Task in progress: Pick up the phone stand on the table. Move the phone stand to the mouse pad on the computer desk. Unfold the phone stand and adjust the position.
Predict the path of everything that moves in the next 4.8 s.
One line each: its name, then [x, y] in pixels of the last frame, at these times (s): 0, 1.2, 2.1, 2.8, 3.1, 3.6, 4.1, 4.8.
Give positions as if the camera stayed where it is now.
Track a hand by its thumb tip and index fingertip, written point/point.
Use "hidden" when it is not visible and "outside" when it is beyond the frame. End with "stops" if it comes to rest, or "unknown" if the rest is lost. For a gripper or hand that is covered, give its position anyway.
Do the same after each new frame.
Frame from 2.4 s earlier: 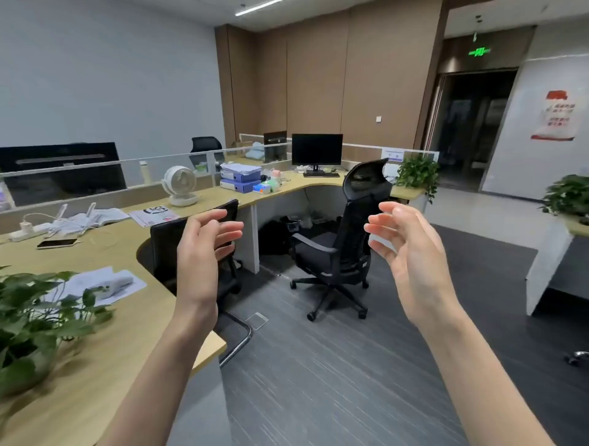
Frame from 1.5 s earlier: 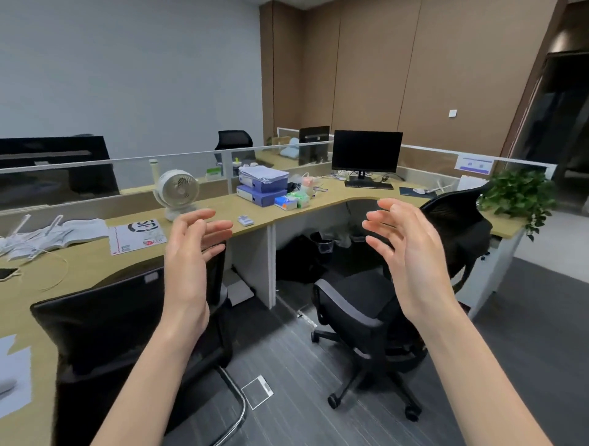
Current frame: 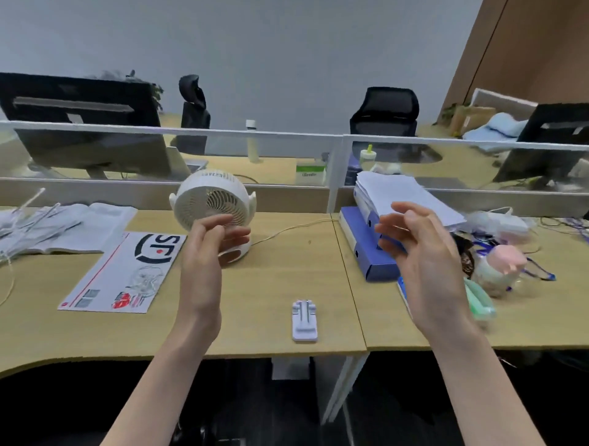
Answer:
white folding phone stand: [305, 321] [313, 305] [509, 231] outside outside outside outside outside
left hand: [216, 227]/[236, 216] [310, 289]/[322, 291] [504, 206]/[526, 213] outside outside outside outside outside
right hand: [404, 213]/[390, 205] [316, 303]/[308, 299] [526, 232]/[531, 211] outside outside outside outside outside

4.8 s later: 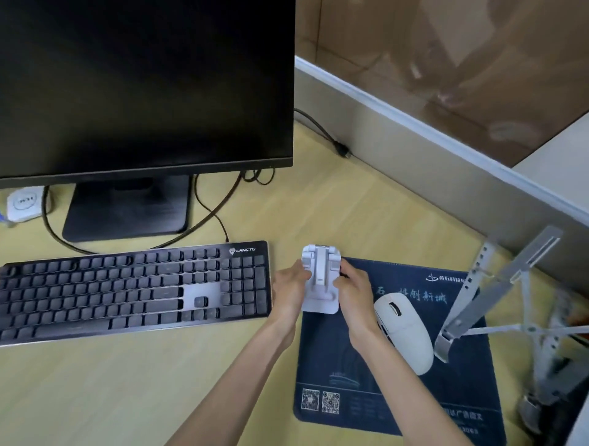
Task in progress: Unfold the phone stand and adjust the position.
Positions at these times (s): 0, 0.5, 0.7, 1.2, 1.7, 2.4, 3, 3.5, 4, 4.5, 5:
white folding phone stand: [320, 279] [319, 279] [317, 278] [317, 278] [319, 275] [322, 269] [324, 262] [320, 262] [323, 269] stops
left hand: [313, 276]/[319, 279] [340, 316]/[307, 272] [335, 304]/[309, 287] [333, 306]/[295, 280] [335, 307]/[289, 269] [339, 301]/[301, 274] [343, 301]/[297, 271] [341, 300]/[298, 273] [340, 306]/[305, 289] [340, 303]/[305, 280] [340, 304]/[304, 279]
right hand: [340, 286]/[317, 267] [320, 308]/[319, 243] [325, 318]/[320, 258] [322, 303]/[322, 244] [323, 304]/[314, 244] [330, 237]/[330, 231] [332, 213]/[338, 232] [334, 219]/[324, 236] [334, 228]/[341, 260] [336, 238]/[336, 264] [338, 234]/[330, 254]

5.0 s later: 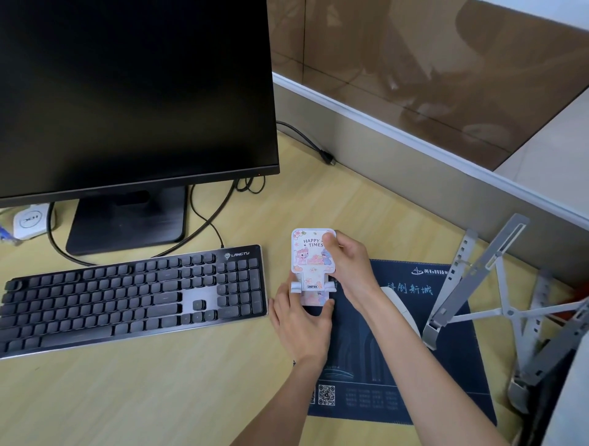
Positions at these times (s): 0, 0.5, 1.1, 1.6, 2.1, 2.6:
white folding phone stand: [313, 267] [313, 267] [313, 267] [312, 266] [301, 278] [297, 279]
left hand: [331, 300]/[296, 279] [332, 301]/[297, 281] [332, 312]/[294, 281] [277, 254]/[289, 257] unknown
right hand: [324, 232]/[318, 252] [315, 258]/[311, 240] [328, 252]/[328, 236] [334, 263]/[308, 251] [327, 271]/[300, 260] [333, 268]/[329, 251]

